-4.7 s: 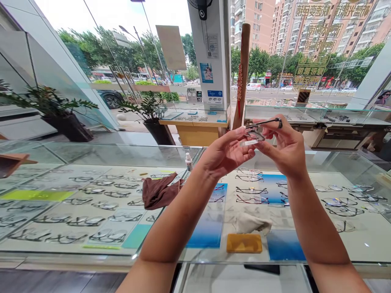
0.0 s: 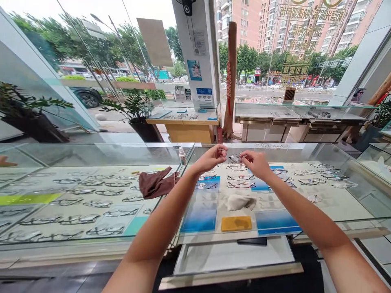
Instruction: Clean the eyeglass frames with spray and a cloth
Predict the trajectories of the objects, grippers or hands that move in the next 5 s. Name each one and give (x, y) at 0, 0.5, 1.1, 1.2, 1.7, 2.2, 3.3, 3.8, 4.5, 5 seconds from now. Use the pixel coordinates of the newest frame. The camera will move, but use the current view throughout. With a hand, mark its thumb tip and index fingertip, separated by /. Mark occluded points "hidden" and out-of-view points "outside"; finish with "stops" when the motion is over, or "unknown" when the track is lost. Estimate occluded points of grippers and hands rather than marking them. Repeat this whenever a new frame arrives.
thin dark-rimmed eyeglasses: (237, 160) (238, 163) (236, 164) (236, 164) (237, 163) (238, 163) (238, 160) (242, 164) (243, 166) (239, 165)
left hand: (230, 161)/(227, 150) (232, 164)/(229, 158) (235, 168)/(232, 160) (235, 168)/(233, 163) (238, 165)/(235, 165) (236, 162)/(232, 162) (227, 162)/(227, 159) (243, 170)/(240, 171) (239, 168)/(236, 170) (234, 163)/(232, 166)
right hand: (243, 159)/(239, 160) (244, 162)/(241, 163) (241, 167)/(237, 166) (242, 167)/(236, 166) (241, 166)/(237, 166) (241, 162)/(242, 166) (248, 157)/(250, 162) stops

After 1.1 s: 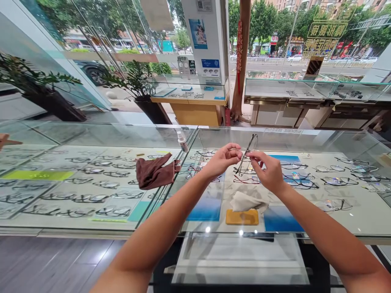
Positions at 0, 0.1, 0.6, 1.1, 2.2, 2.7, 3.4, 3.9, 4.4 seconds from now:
thin dark-rimmed eyeglasses: (246, 155) (246, 155) (247, 155) (247, 155) (247, 151) (253, 156) (254, 159) (248, 157) (251, 151)
left hand: (244, 160)/(240, 150) (244, 160)/(241, 153) (248, 158)/(244, 155) (246, 154)/(240, 152) (234, 152)/(234, 149) (253, 163)/(250, 164) (249, 161)/(245, 163) (243, 154)/(240, 157) (234, 146)/(233, 148)
right hand: (251, 159)/(246, 157) (252, 159)/(245, 158) (252, 158)/(247, 158) (251, 153)/(252, 157) (261, 148)/(262, 153) (263, 151)/(262, 155) (263, 149)/(264, 154) (261, 150)/(261, 152) (258, 152)/(260, 149)

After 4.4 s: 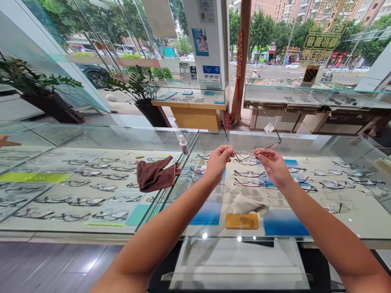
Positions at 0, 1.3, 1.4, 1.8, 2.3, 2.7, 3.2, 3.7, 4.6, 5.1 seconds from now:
thin dark-rimmed eyeglasses: (250, 155) (268, 141) (271, 134) (277, 102) (282, 110) (260, 124) (250, 128) (260, 117) (267, 110) (265, 112)
small white spray bottle: (184, 144) (186, 144) (184, 143) (190, 136) (214, 105) (218, 117) (232, 118) (243, 129) (194, 129) (199, 140)
left hand: (234, 149)/(233, 151) (193, 142)/(183, 138) (194, 143)/(186, 142) unknown
right hand: (258, 155)/(259, 152) (275, 136)/(279, 137) (275, 132)/(278, 133) (272, 99)/(278, 106) (275, 105)/(279, 111) (255, 117)/(260, 123) (247, 124)/(251, 128) (258, 113)/(261, 119) (265, 107)/(269, 112) (263, 109)/(267, 113)

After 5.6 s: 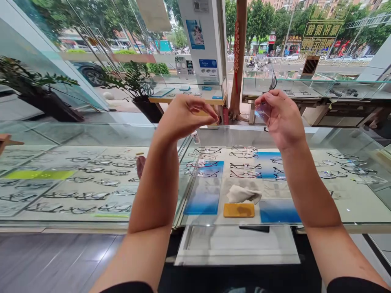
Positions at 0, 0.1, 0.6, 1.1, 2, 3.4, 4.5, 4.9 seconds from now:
thin dark-rimmed eyeglasses: (266, 101) (266, 95) (268, 98) (266, 99) (262, 95) (251, 102) stops
beige cleaning cloth: (243, 195) (243, 195) (243, 195) (243, 195) (236, 131) (237, 135) (239, 136) (241, 134)
left hand: (217, 118)/(214, 119) (231, 134)/(228, 135) (248, 177)/(250, 182) (254, 185)/(255, 183) (238, 110)/(241, 117) (247, 115)/(243, 114) (250, 121)/(250, 120) (257, 128)/(254, 123)
right hand: (263, 85)/(265, 100) (263, 82)/(266, 97) (266, 86)/(270, 94) (263, 77)/(265, 96) (261, 96)/(265, 101) (244, 104)/(251, 108) (246, 102)/(253, 108) (250, 102)/(255, 108)

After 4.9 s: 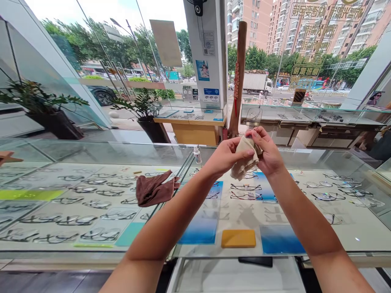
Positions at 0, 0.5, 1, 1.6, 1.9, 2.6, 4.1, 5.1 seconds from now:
thin dark-rimmed eyeglasses: (252, 130) (253, 131) (252, 131) (248, 135) (247, 135) (245, 138) (245, 135) (249, 130)
beige cleaning cloth: (244, 159) (246, 159) (245, 155) (242, 151) (243, 150) (235, 147) (237, 143) (235, 146)
left hand: (258, 153)/(255, 147) (257, 152)/(254, 151) (259, 148)/(253, 140) (246, 134)/(248, 137) (246, 133)/(243, 146) (251, 139)/(242, 143) (242, 145)/(234, 148) (247, 143)/(237, 146)
right hand: (252, 131)/(255, 134) (252, 131)/(256, 134) (253, 131)/(256, 135) (250, 130)/(247, 137) (252, 132)/(252, 131) (246, 141)/(246, 143) (244, 149)/(246, 150) (249, 138)/(250, 142)

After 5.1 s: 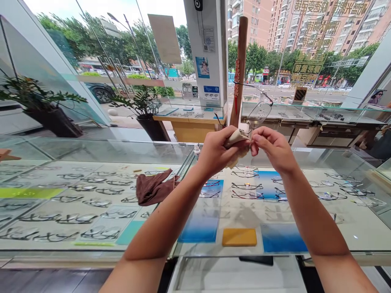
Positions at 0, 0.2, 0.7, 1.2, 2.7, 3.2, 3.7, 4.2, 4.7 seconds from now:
thin dark-rimmed eyeglasses: (252, 129) (253, 130) (255, 129) (253, 129) (247, 148) (247, 147) (242, 154) (235, 154) (234, 154)
beige cleaning cloth: (237, 145) (240, 147) (246, 150) (243, 150) (232, 142) (235, 142) (233, 142) stops
left hand: (249, 142)/(239, 145) (252, 143)/(243, 145) (254, 139)/(246, 150) (253, 135)/(241, 148) (227, 119)/(233, 138) (241, 134)/(239, 139) (236, 123)/(231, 141) (230, 118)/(228, 137) (235, 120)/(230, 136)
right hand: (252, 136)/(252, 140) (251, 133)/(249, 133) (253, 131)/(254, 131) (253, 133)/(255, 137) (244, 145)/(247, 150) (244, 145)/(245, 145) (237, 152)/(237, 151) (230, 154)/(230, 153) (229, 152)/(231, 152)

